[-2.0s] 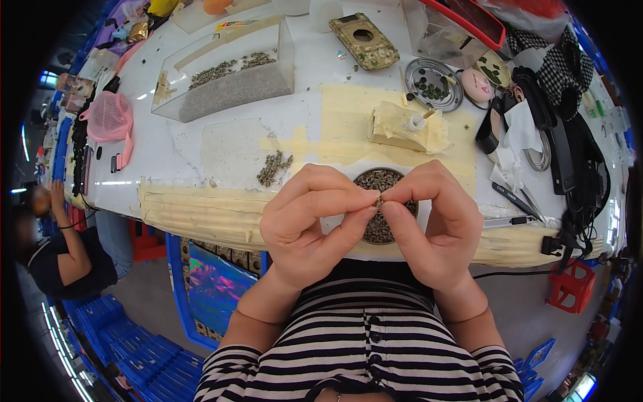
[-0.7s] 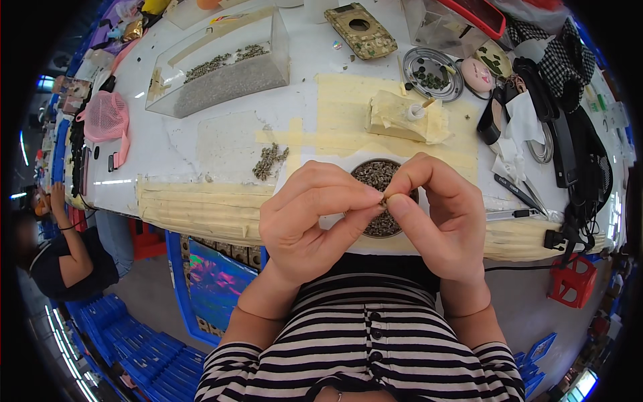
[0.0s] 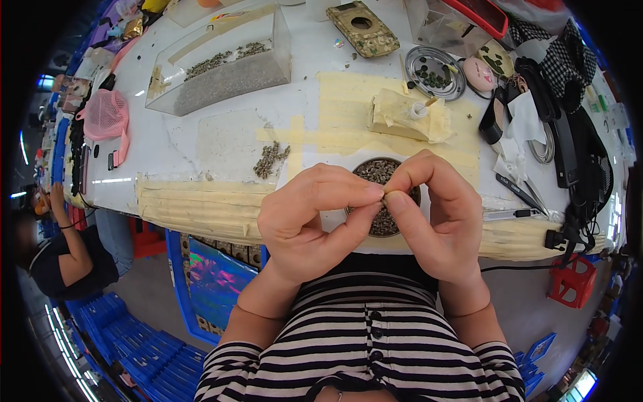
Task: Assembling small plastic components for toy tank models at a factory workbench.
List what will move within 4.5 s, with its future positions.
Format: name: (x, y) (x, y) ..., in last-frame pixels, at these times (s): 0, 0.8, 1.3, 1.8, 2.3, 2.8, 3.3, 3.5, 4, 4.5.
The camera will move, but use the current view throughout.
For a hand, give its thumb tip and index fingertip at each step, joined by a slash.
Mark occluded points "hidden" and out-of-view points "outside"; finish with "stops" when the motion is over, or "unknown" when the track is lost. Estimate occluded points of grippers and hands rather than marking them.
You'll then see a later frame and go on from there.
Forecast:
small camouflage plastic wheel assembly: (384, 199) (317, 193) (304, 200) (369, 292) (373, 284) (376, 268) (374, 255) stops
left hand: (368, 206)/(372, 189) (310, 199)/(309, 183) (309, 216)/(303, 199) (366, 301)/(364, 286) (363, 291)/(368, 280) (364, 272)/(371, 258) (363, 261)/(367, 248) (363, 257)/(368, 247) (357, 259)/(368, 248) (361, 254)/(371, 243)
right hand: (388, 197)/(391, 193) (421, 210)/(428, 204) (402, 223)/(402, 211) (372, 296)/(368, 284) (382, 292)/(372, 278) (378, 268)/(380, 255) (377, 254)/(378, 246) (380, 251)/(380, 243) (386, 249)/(387, 244) (388, 247)/(391, 242)

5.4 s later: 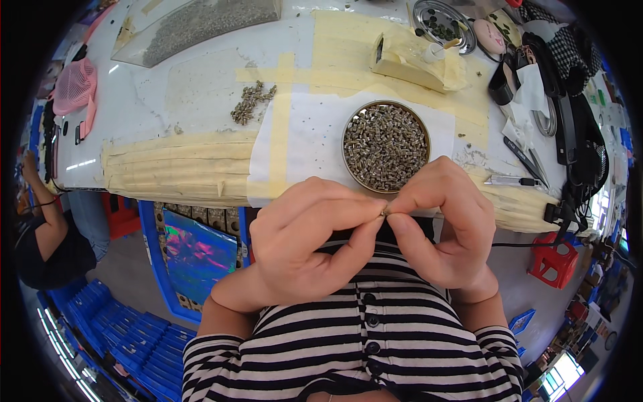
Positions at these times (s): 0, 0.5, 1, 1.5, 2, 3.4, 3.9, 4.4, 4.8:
small camouflage plastic wheel assembly: (386, 212) (385, 240) (379, 248) (371, 235) (309, 178) (308, 172) stops
left hand: (367, 219)/(375, 205) (371, 250)/(378, 240) (362, 260)/(369, 249) (348, 241)/(357, 229) (299, 184)/(298, 168) (298, 178)/(296, 164) stops
right hand: (391, 217)/(399, 205) (394, 244)/(385, 220) (395, 256)/(382, 235) (397, 224)/(393, 203) (402, 175)/(395, 156) (404, 168)/(405, 159) (417, 168)/(419, 156) (417, 174)/(418, 160) (405, 175)/(409, 162)

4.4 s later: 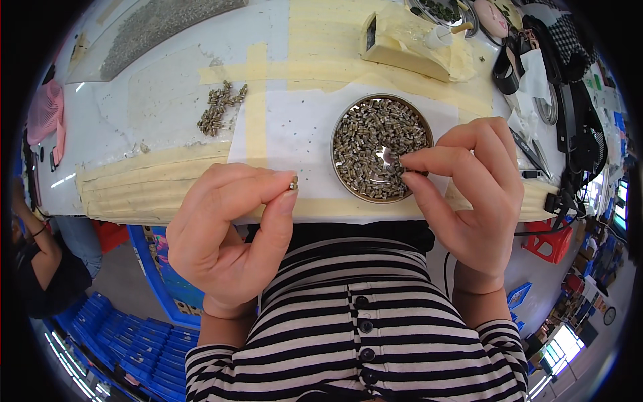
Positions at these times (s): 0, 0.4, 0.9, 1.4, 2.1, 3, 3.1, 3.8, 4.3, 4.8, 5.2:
small camouflage plastic wheel assembly: (293, 183) (291, 184) (292, 182) (297, 178) (341, 172) (395, 153) (399, 154) (414, 157) (415, 165) (416, 171) (414, 175)
left hand: (281, 190)/(277, 177) (281, 190)/(277, 178) (282, 188)/(278, 176) (286, 185)/(283, 175) (330, 185)/(331, 170) (379, 167)/(390, 145) (382, 169)/(392, 148) (395, 177)/(401, 157) (400, 180)/(406, 161) (399, 184)/(405, 167) (394, 188)/(401, 173)
right hand: (417, 174)/(420, 161) (404, 175)/(409, 164) (417, 170)/(421, 158) (406, 189)/(402, 161) (456, 146)/(462, 139) (410, 158)/(418, 134) (413, 157)/(420, 138) (421, 159)/(427, 148) (417, 168)/(433, 155) (418, 169)/(436, 164) (411, 177)/(426, 160)

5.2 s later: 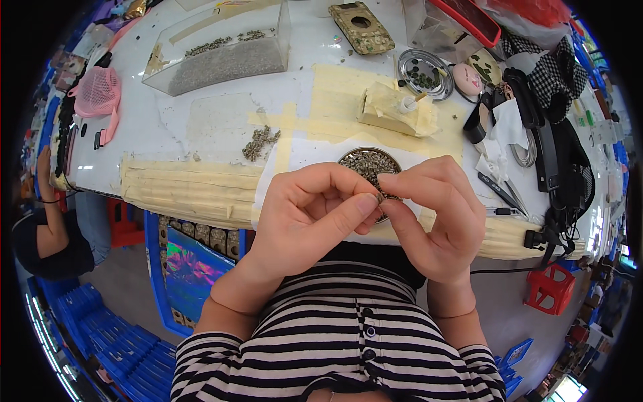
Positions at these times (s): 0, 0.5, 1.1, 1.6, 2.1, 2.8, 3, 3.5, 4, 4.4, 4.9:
small camouflage plastic wheel assembly: (381, 197) (375, 198) (355, 196) (331, 199) (342, 190) (321, 174) (326, 163) (323, 166) (360, 147) (371, 162) (365, 150)
tiny olive plastic wheel piece: hidden hidden (418, 181) (418, 181) (418, 181) (418, 181) (418, 181) (429, 175) (359, 170) hidden hidden
left hand: (366, 204)/(374, 197) (362, 203)/(372, 194) (343, 194)/(351, 191) (320, 197)/(329, 195) (330, 188)/(336, 185) (311, 174)/(319, 169) (311, 165)/(318, 161) (310, 170)/(317, 162) (345, 152)/(356, 142) (355, 163)/(364, 160) (351, 160)/(356, 148)
right hand: (381, 201)/(384, 184) (379, 202)/(376, 182) (411, 257)/(413, 217) outside outside (424, 348)/(419, 332) (435, 187)/(441, 180) (428, 178)/(438, 177) (360, 173)/(375, 164) (353, 188)/(378, 175) (365, 176)/(371, 164)

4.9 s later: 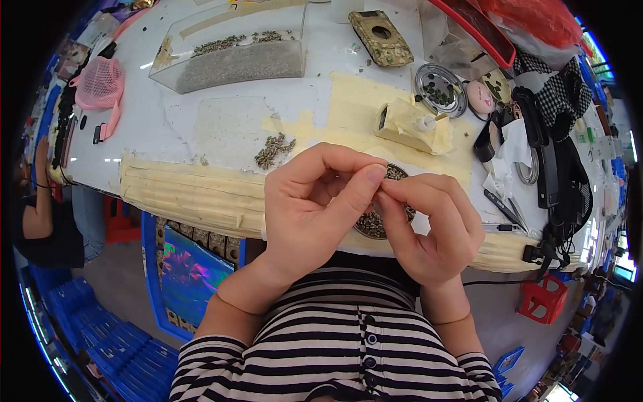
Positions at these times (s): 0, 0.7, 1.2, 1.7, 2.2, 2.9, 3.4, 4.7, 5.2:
small camouflage plastic wheel assembly: (386, 168) (388, 170) (378, 165) (373, 162) (363, 151) (370, 153) (374, 157) (368, 158) (375, 178)
needle glue applicator with taped handle: (441, 117) (441, 117) (441, 117) (441, 117) (441, 117) (436, 171) (422, 170) (442, 118) (442, 127)
left hand: (372, 177)/(377, 165) (375, 184)/(379, 166) (366, 170)/(373, 162) (362, 166)/(368, 157) (353, 154)/(358, 148) (358, 156)/(365, 155) (361, 160)/(367, 159) (357, 164)/(362, 157) (364, 189)/(366, 173)
right hand: (382, 192)/(391, 183) (388, 185)/(397, 185) (376, 189)/(385, 179) (379, 186)/(386, 176) (454, 127)/(462, 114) (438, 171)/(434, 156) (426, 170)/(419, 155) (444, 123)/(454, 118) (379, 205)/(380, 202)

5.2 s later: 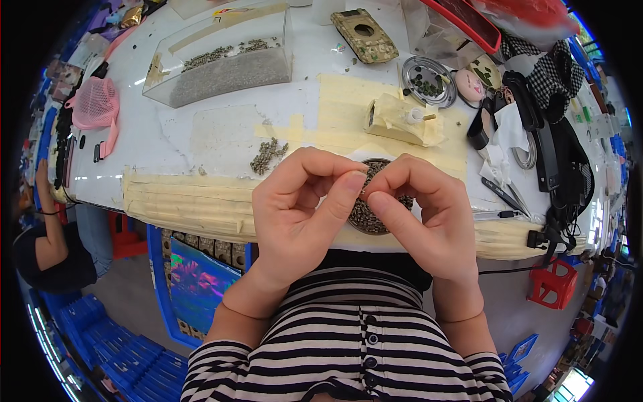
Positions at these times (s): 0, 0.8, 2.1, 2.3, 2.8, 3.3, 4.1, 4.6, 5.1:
tiny olive plastic wheel piece: hidden hidden hidden (367, 191) (375, 181) (374, 201) (379, 204) (382, 204) (376, 184)
left hand: (356, 186)/(356, 170) (360, 194)/(361, 181) (356, 190)/(350, 172) (350, 183)/(350, 168) (349, 184)/(358, 175) (348, 180)/(357, 163) (352, 189)/(355, 166) (353, 194)/(356, 170) (355, 202)/(357, 181)
right hand: (372, 201)/(373, 198) (370, 202)/(371, 201) (365, 198)/(367, 197) (372, 198)/(377, 195) (384, 184)/(391, 178) (377, 203)/(382, 194) (378, 204)/(383, 196) (379, 204)/(385, 196) (378, 186)/(386, 181)

